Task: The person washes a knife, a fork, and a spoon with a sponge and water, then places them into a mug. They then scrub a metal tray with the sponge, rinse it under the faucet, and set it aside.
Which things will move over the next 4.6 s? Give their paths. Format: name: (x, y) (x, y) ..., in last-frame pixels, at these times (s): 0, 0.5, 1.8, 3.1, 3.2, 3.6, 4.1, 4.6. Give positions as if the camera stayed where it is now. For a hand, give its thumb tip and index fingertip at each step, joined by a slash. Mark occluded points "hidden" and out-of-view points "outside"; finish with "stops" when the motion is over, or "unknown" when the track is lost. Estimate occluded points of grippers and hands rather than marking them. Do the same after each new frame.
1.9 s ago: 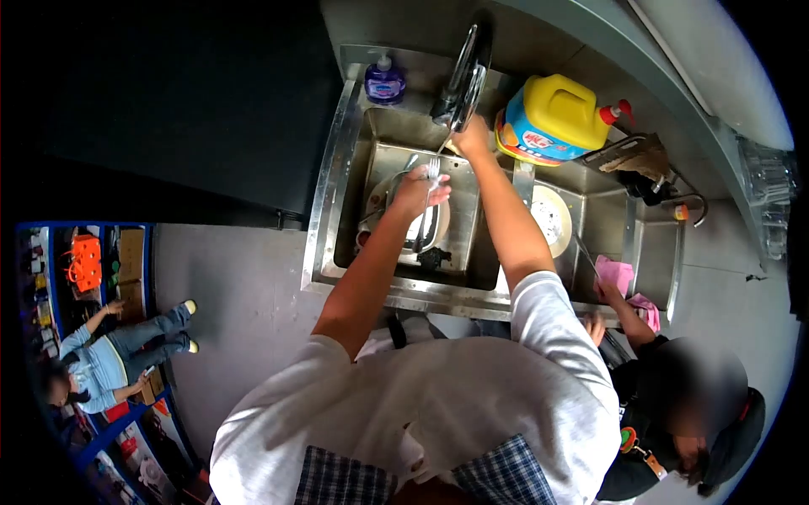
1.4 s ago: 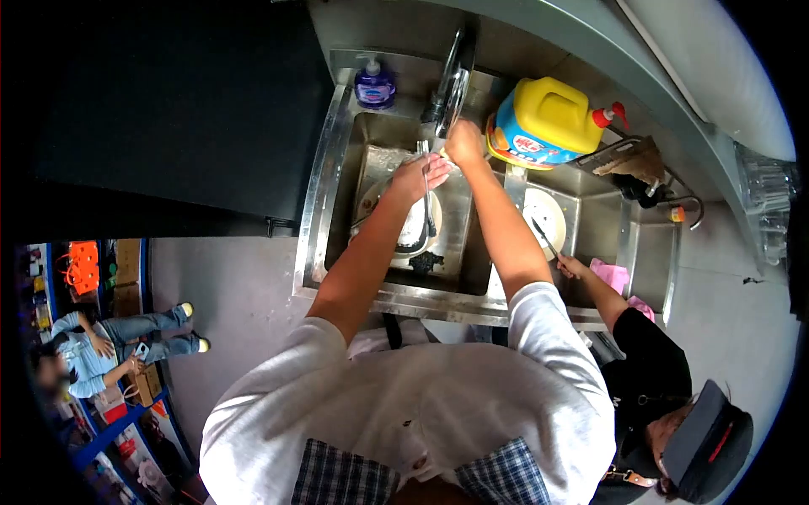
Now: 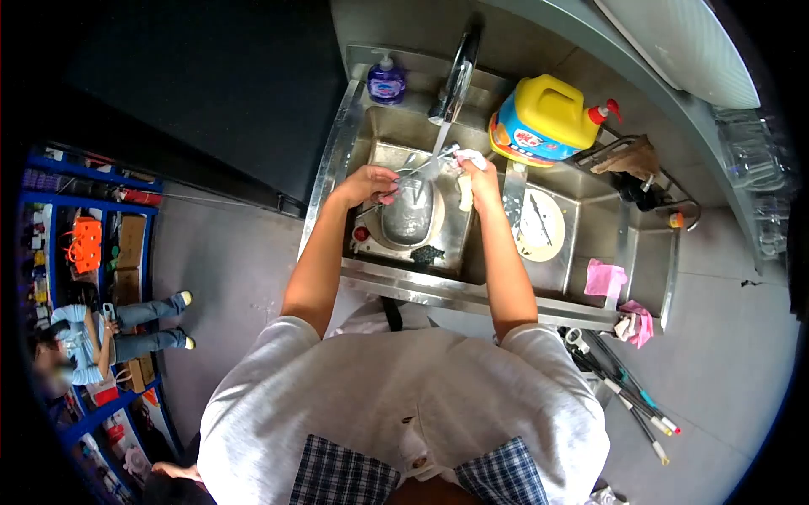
metal fork: (422, 165) (409, 181) (425, 167) (429, 179) (430, 174) (432, 166) (434, 162) (427, 202)
yellow and green sponge: (466, 181) (455, 192) (515, 214) stops
left hand: (393, 186)/(399, 182) (383, 207)/(388, 200) (423, 175)/(424, 177) (425, 197)/(426, 199) (426, 193)/(424, 196) (433, 184)/(430, 180) (430, 182)/(428, 178) (428, 224)/(429, 221)
right hand: (460, 160)/(457, 157) (447, 171)/(442, 173) (434, 145)/(434, 151) (439, 154)/(433, 154) (441, 156)/(438, 157) (439, 153)/(443, 152) (451, 112)/(454, 110) (427, 176)/(421, 181)

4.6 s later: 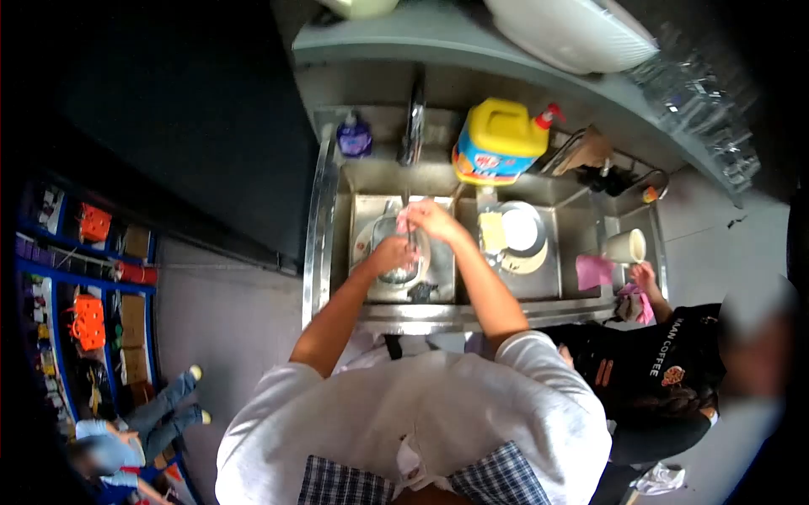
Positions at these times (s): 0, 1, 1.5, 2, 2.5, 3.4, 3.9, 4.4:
metal fork: (410, 236) (406, 235) (419, 228) (446, 241) (394, 286) hidden outside hidden
left hand: (415, 256)/(415, 254) (369, 264)/(370, 259) (377, 256)/(382, 252) (385, 268)/(384, 269) (390, 293)/(387, 287) (308, 304)/(312, 302) (303, 309)/(307, 308) (309, 316)/(314, 315)
right hand: (405, 213)/(400, 219) (412, 229)/(406, 233) (417, 228)/(411, 233) (447, 243)/(466, 222) (398, 291)/(401, 284) unknown

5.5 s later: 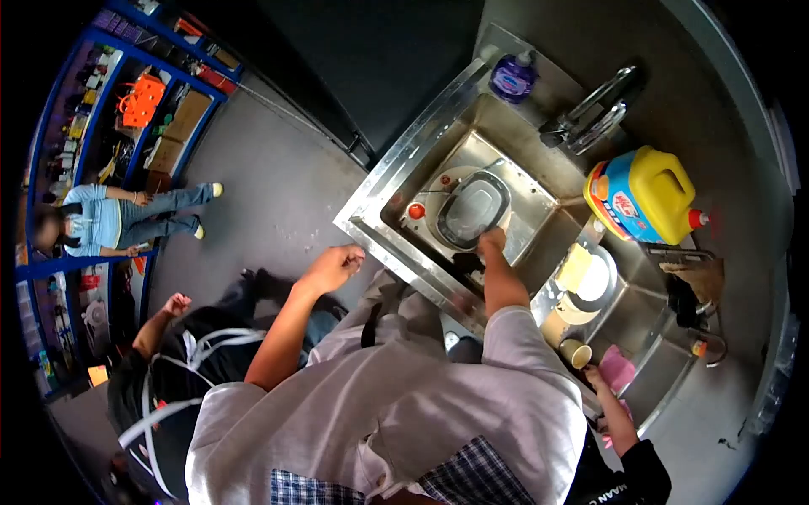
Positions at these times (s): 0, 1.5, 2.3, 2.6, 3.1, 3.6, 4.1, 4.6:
silver table knife: (437, 192) hidden (475, 197) (495, 192) (497, 198) (509, 180) (511, 169) (483, 175)
left hand: (355, 263)/(360, 261) (370, 260)/(377, 253) (487, 177)/(492, 179) (509, 178)/(513, 183) (523, 182)/(527, 186) (525, 169)/(530, 175) (527, 156)/(532, 160) (506, 184)/(506, 188)
right hand: (484, 233)/(487, 234) (434, 196)/(434, 196) (537, 201)/(548, 181) (567, 139)/(569, 134) (566, 149)/(561, 147) (565, 149)/(562, 146) (574, 138)/(573, 131) (573, 263)/(590, 272)

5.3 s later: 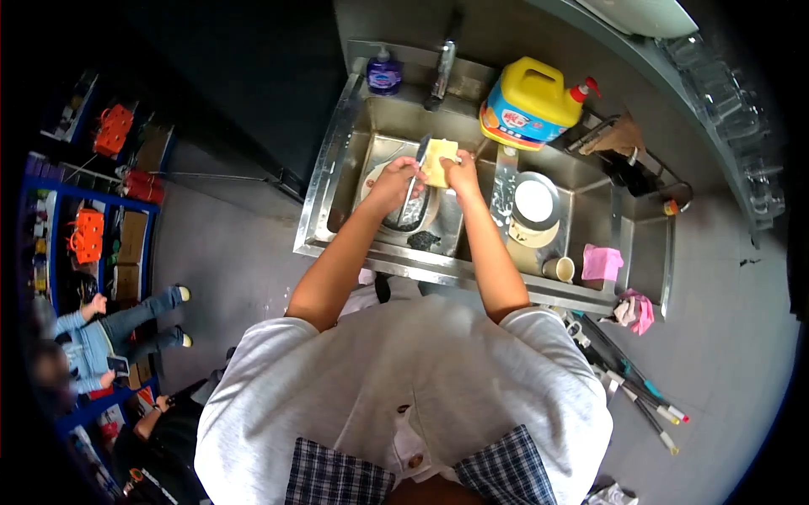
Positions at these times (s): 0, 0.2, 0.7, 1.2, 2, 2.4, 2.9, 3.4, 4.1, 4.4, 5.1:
silver table knife: (412, 183) (397, 176) (405, 194) (407, 176) (408, 182) (410, 155) (421, 156) (423, 162) (408, 157) (412, 184) (419, 162)
yellow and green sponge: (439, 162) (418, 154) (424, 162) (465, 146) (404, 151) (407, 153) (439, 186) (491, 165) (524, 191) (512, 188) (509, 176)
left hand: (417, 168)/(416, 165) (404, 164)/(402, 164) (415, 180)/(416, 188) (408, 181)/(409, 194) (397, 169)/(399, 176) (402, 132)/(403, 129) (396, 120)/(401, 121) (390, 130)/(394, 129) (374, 127)/(377, 126) (380, 157)/(381, 154) (418, 142)/(421, 145)
right hand: (442, 156)/(450, 150) (433, 150)/(425, 146) (423, 158)/(423, 156) (467, 138)/(464, 141) (408, 147)/(407, 141) (409, 153)/(407, 148) (436, 189)/(439, 185) (486, 173)/(491, 166) (514, 196)/(525, 190) (503, 195)/(516, 186) (442, 94)/(449, 81)

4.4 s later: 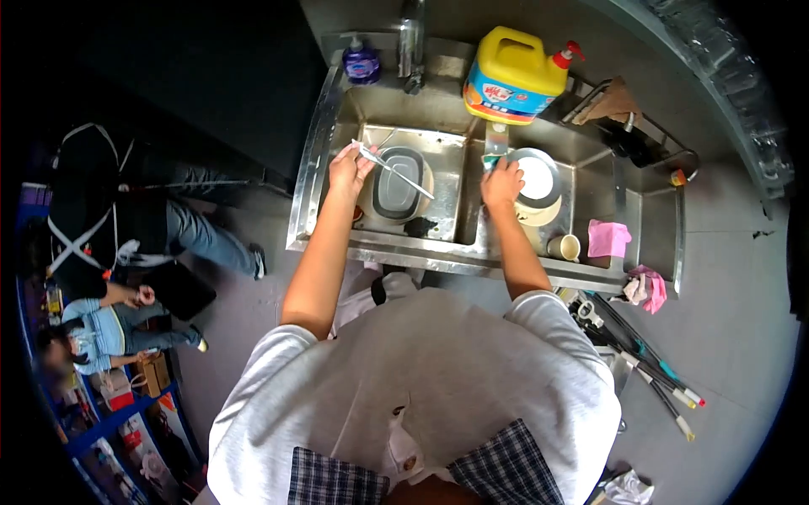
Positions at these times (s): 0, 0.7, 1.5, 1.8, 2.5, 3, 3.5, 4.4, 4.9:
silver table knife: (393, 170) (395, 147) (415, 143) (417, 142) (396, 129) (388, 120) (399, 119) (392, 123) (379, 123)
left hand: (357, 147)/(359, 143) (392, 126)/(396, 129) (407, 118)/(407, 109) (406, 119)/(406, 105) (383, 105)/(384, 110) (375, 95)/(371, 96) (381, 88)/(379, 89) (400, 106)/(395, 103) (369, 94)/(365, 97)
right hand: (491, 173)/(504, 163) (413, 75)/(420, 61) (420, 75)/(418, 71) (419, 81)/(416, 72) (405, 141)/(402, 146) (394, 116)/(392, 121) (413, 134)/(409, 142) (419, 74)/(420, 74) (387, 140)/(384, 144)

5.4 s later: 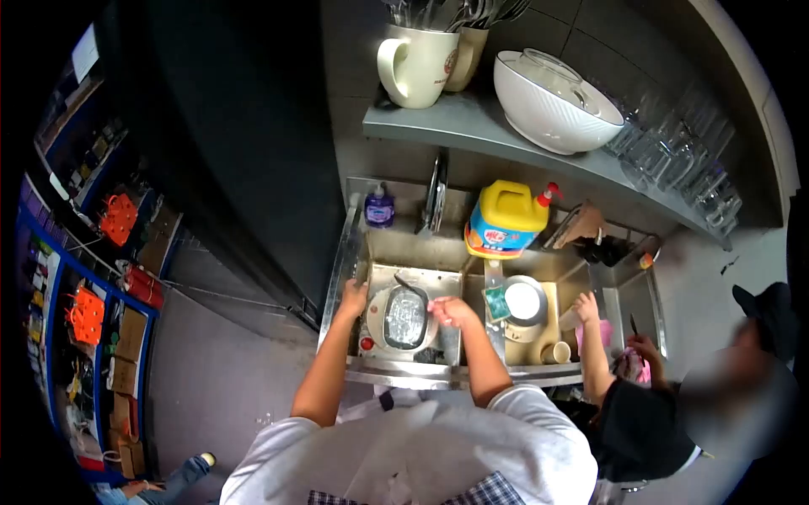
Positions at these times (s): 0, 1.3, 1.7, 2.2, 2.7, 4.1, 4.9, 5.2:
silver table knife: (427, 311) (570, 40) (541, 0) hidden hidden hidden hidden hidden
silver table knife: (635, 330) (635, 330) (635, 330) (635, 330) (635, 330) (425, 293) (430, 296) (423, 288)
yellow and green sponge: (497, 303) (497, 303) (497, 303) (497, 303) (497, 303) (448, 291) (438, 266) (454, 261)
left hand: (367, 282)/(356, 281) (386, 306)/(385, 290) (368, 306)/(368, 292) unknown
right hand: (434, 312)/(434, 313) (624, 31)/(618, 42) outside unknown

